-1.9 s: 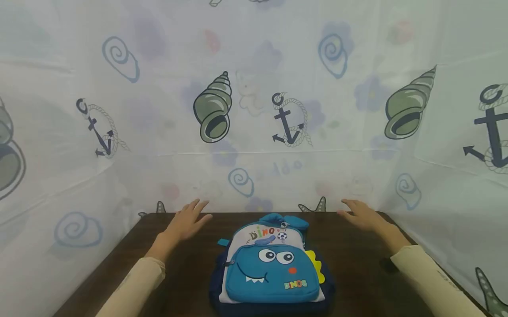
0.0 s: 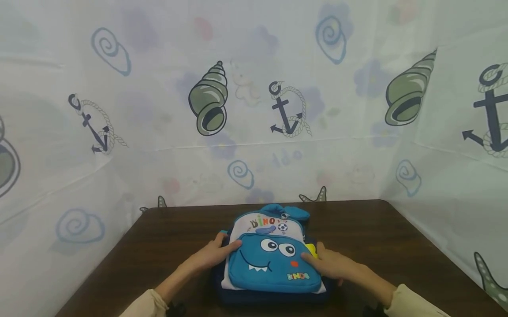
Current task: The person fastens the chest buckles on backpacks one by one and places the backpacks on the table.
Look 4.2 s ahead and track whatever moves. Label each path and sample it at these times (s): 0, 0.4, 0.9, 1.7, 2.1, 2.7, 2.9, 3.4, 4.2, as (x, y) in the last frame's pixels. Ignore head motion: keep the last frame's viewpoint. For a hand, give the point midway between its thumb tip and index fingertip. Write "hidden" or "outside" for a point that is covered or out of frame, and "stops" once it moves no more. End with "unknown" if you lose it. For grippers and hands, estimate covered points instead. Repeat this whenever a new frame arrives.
blue dinosaur backpack: (271, 257) (273, 255) (273, 254) (275, 253) (275, 251) (276, 249) (276, 248) (277, 247) (277, 241)
left hand: (227, 239) (228, 234) (231, 229) (233, 224) (233, 222) (233, 217) (234, 215) (232, 209) (229, 204)

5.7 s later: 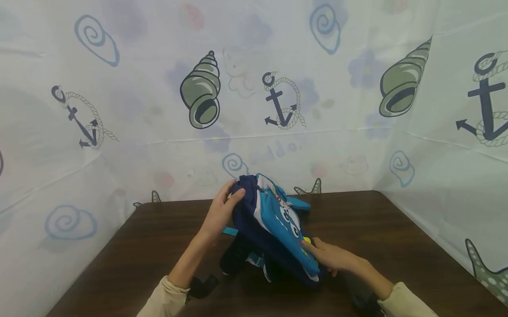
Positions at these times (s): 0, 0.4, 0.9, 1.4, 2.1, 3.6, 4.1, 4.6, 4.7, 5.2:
blue dinosaur backpack: (275, 231) (274, 230) (270, 228) (271, 228) (273, 228) (283, 217) (293, 217) (294, 219) (298, 219) (306, 224)
left hand: (232, 184) (233, 182) (236, 183) (246, 189) (251, 192) (282, 223) (288, 232) (284, 243) (285, 245) (284, 255)
right hand: (301, 242) (297, 238) (290, 245) (289, 249) (286, 246) (287, 236) unknown

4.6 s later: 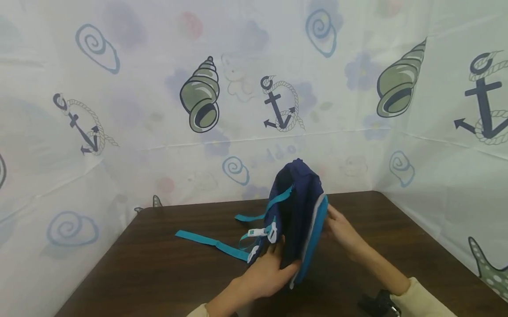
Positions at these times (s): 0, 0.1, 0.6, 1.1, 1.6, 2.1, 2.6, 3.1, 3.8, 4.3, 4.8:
blue dinosaur backpack: (294, 221) (299, 221) (306, 226) (309, 229) (301, 233) (289, 239) (287, 241) (286, 242) stops
left hand: (284, 245) (286, 247) (284, 258) (276, 262) (268, 262) (258, 265) (255, 267) (247, 270) (220, 215) (199, 211) (257, 229)
right hand: (306, 211) (314, 198) (328, 191) (327, 199) (323, 203) (317, 228) (316, 235) (317, 244) (323, 207) (333, 200) (298, 220)

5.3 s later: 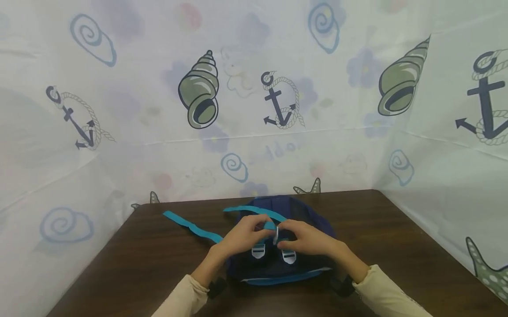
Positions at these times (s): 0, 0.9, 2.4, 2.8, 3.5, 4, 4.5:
blue dinosaur backpack: (282, 240) (282, 244) (283, 244) (282, 244) (282, 245) (281, 246) (278, 252)
left hand: (267, 232) (266, 214) (222, 183) (227, 186) (256, 197) (265, 206) (259, 204)
right hand: (269, 239) (273, 217) (293, 188) (291, 190) (279, 198) (276, 205) (274, 207)

